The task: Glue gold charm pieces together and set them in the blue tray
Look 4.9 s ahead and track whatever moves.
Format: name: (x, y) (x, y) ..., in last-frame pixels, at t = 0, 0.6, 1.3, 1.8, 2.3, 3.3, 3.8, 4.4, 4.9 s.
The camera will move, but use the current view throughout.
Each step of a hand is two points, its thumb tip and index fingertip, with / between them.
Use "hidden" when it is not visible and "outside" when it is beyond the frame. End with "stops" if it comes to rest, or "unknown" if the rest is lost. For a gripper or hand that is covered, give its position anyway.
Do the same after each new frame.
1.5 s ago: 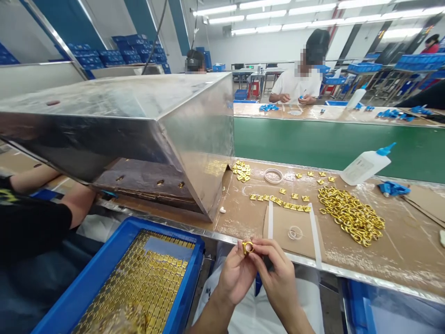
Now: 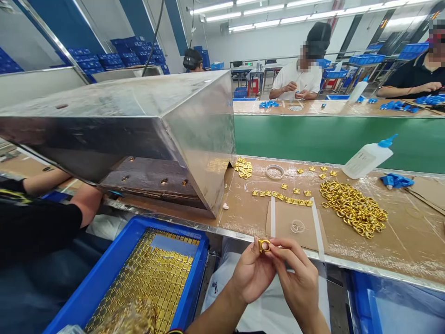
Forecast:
gold charm with ring on square base: (264, 246) (256, 248) (254, 247) (247, 243) (247, 244) (255, 241) (258, 264) (271, 262) (268, 260)
left hand: (262, 236)/(266, 242) (252, 241)/(255, 248) (249, 239)/(252, 250) (246, 231)/(246, 243) (246, 233)/(247, 242) (252, 240)/(254, 248) (262, 269)/(257, 261) (275, 272)/(270, 261) (270, 265)/(269, 262)
right hand: (273, 251)/(264, 250) (262, 251)/(258, 253) (259, 252)/(257, 253) (253, 251)/(251, 245) (256, 248)/(252, 247) (263, 249)/(261, 242) (266, 264)/(261, 260) (278, 263)/(276, 263) (275, 262)/(271, 261)

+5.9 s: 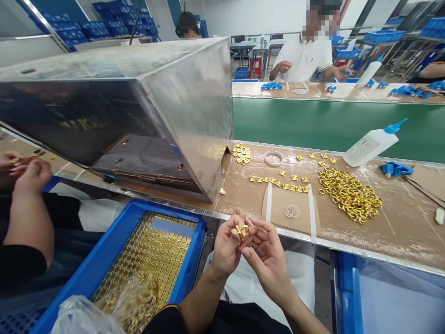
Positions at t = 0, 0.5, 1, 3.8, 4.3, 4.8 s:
gold charm with ring on square base: (242, 232) (245, 226) (249, 232) (227, 254) (221, 232) (237, 224)
left hand: (239, 232)/(243, 239) (243, 219)/(245, 231) (247, 232)/(248, 241) (222, 268)/(228, 257) (220, 229)/(225, 234) (240, 219)/(237, 228)
right hand: (244, 248)/(250, 224) (247, 239)/(253, 220) (248, 243)/(250, 221) unknown

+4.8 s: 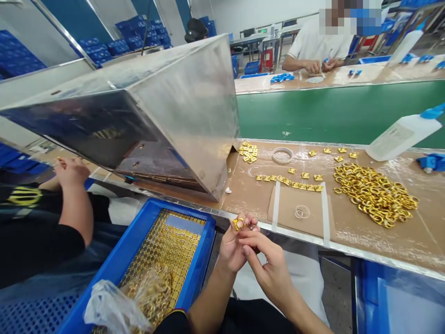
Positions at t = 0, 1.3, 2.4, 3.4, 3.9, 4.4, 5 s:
gold charm with ring on square base: (238, 224) (244, 229) (263, 228) hidden hidden hidden hidden
left hand: (239, 219)/(238, 228) (239, 228)/(243, 235) (230, 216)/(239, 221) (169, 204)/(174, 209) (192, 234)/(188, 231) (204, 235)/(200, 230) (195, 232)/(200, 230)
right hand: (244, 247)/(237, 247) (245, 236)/(254, 216) (266, 231)/(267, 209) unknown

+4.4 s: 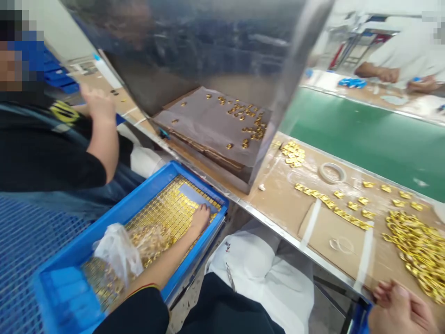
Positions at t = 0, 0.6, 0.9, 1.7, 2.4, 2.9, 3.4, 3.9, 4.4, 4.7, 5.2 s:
square gold charm piece: hidden hidden (215, 217) (321, 287) (327, 260) (327, 259) (325, 253) (327, 248) stops
thin glue applicator stick: hidden hidden hidden hidden (363, 259) (348, 245) (357, 247) (354, 245) (358, 246) (366, 251) (350, 254)
left hand: (212, 216)/(210, 210) (207, 210)/(211, 210) (219, 219)/(218, 217) (331, 310)/(327, 287) (337, 272)/(329, 262) (335, 270)/(329, 259) (332, 265)/(326, 254) (337, 259)/(329, 250) (338, 261)/(329, 251) (338, 263)/(331, 253) (338, 262)/(333, 253)
right hand: (390, 285)/(389, 286) (396, 287)/(381, 280) (370, 292)/(355, 285) (332, 286)/(316, 294) (360, 260)/(351, 256) (353, 246)/(341, 241) (363, 248)/(352, 248) (368, 244)/(350, 245) (378, 246)/(357, 245) (387, 253)/(364, 251) (367, 256)/(348, 254)

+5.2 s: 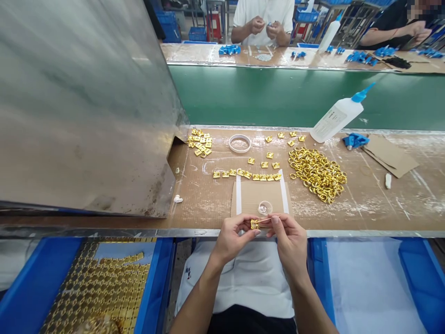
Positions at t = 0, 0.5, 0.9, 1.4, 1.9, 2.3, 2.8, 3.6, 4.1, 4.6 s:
right hand: (273, 214)/(266, 218) (270, 216)/(264, 219) (269, 217)/(263, 219) (267, 218)/(260, 221) (267, 218)/(260, 220) (266, 219)/(260, 220) (266, 223)/(260, 222) stops

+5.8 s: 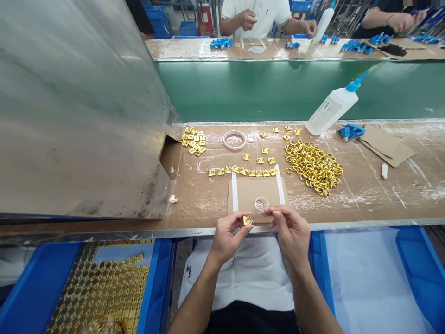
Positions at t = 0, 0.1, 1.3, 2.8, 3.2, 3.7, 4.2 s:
thin glue applicator stick: (264, 212) (267, 204) (273, 206) (257, 219) stops
right hand: (273, 209)/(266, 212) (275, 204)/(268, 207) (282, 203)/(273, 206) (263, 216)/(256, 219) stops

